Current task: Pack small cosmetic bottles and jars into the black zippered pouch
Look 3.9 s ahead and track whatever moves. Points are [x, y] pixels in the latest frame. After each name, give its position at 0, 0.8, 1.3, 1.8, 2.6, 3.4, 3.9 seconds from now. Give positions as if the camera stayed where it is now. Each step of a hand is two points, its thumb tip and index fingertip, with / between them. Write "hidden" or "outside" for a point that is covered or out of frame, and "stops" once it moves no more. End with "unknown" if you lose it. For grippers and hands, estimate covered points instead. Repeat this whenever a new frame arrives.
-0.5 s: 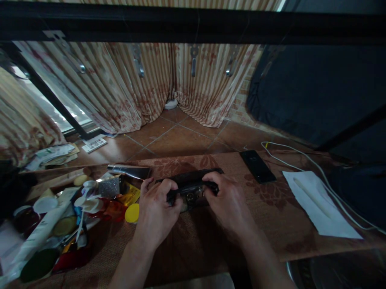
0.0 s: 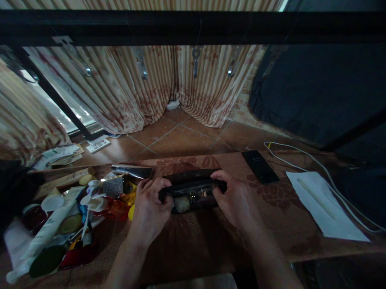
left hand: [164, 195]/[171, 189] [168, 187]/[162, 172] [153, 180]/[159, 172] [153, 177]/[163, 170] [162, 179]/[162, 170] [171, 185]/[172, 176] [177, 185]/[176, 171]
right hand: [217, 186]/[210, 178] [218, 180]/[219, 163] [235, 170]/[230, 163] [234, 169]/[214, 165] [239, 168]/[226, 171] [216, 187]/[211, 177] [209, 187]/[204, 172]

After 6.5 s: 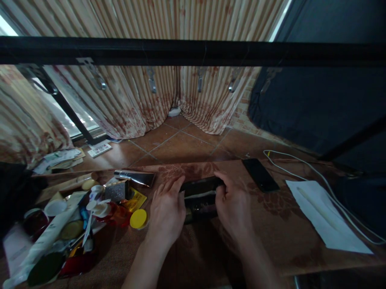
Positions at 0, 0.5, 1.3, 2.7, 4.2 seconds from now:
black mesh zippered pouch: [197, 199] [196, 199] [195, 199] [198, 200] [207, 191]
left hand: [180, 194]/[186, 177] [157, 178]/[161, 172] [151, 180]/[164, 180] [166, 195]/[166, 192] [213, 226]/[189, 193]
right hand: [222, 187]/[213, 173] [236, 174]/[227, 172] [237, 173]/[225, 174] [238, 179]/[224, 188] [228, 178]/[220, 179]

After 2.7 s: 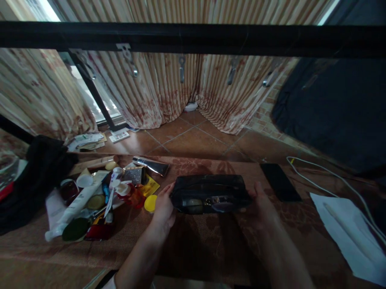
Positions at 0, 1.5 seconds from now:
black mesh zippered pouch: [210, 195] [220, 188]
left hand: [179, 185]/[179, 182] [223, 223]/[203, 186]
right hand: [254, 181]/[238, 188] [244, 178]/[235, 178]

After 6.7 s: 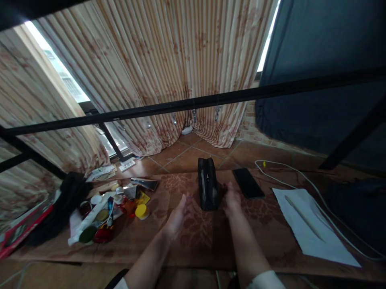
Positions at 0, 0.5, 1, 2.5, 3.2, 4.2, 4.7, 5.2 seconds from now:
black mesh zippered pouch: [208, 184] [208, 183] [208, 181] [213, 181] [213, 181] [213, 183] [213, 183] [217, 181]
right hand: [229, 181]/[221, 183] [228, 190]/[223, 192] [221, 193]/[217, 192] [213, 203]/[221, 184] [214, 202]/[219, 205] [219, 215]/[221, 210] [217, 209]/[223, 205] [218, 210]/[222, 212]

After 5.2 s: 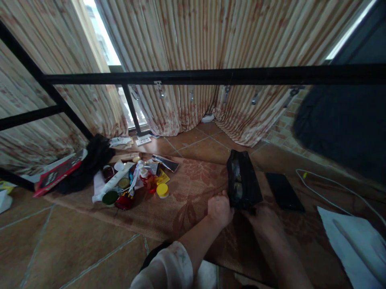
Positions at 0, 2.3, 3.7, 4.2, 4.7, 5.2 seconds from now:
black mesh zippered pouch: [243, 179] [243, 177] [236, 173] [232, 174] [234, 174] [242, 177]
right hand: [244, 210]/[248, 213] [236, 204]/[233, 197] [246, 189]/[237, 184] [234, 187]/[229, 182] [235, 190]/[231, 183] [257, 192]/[252, 187]

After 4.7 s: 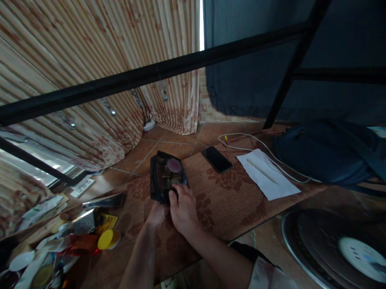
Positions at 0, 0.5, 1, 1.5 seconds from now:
black mesh zippered pouch: [168, 177] [178, 173] [179, 173] [183, 171]
right hand: [173, 191]/[170, 185] [194, 179]/[190, 176] [195, 175]/[192, 176] [197, 171]/[193, 178]

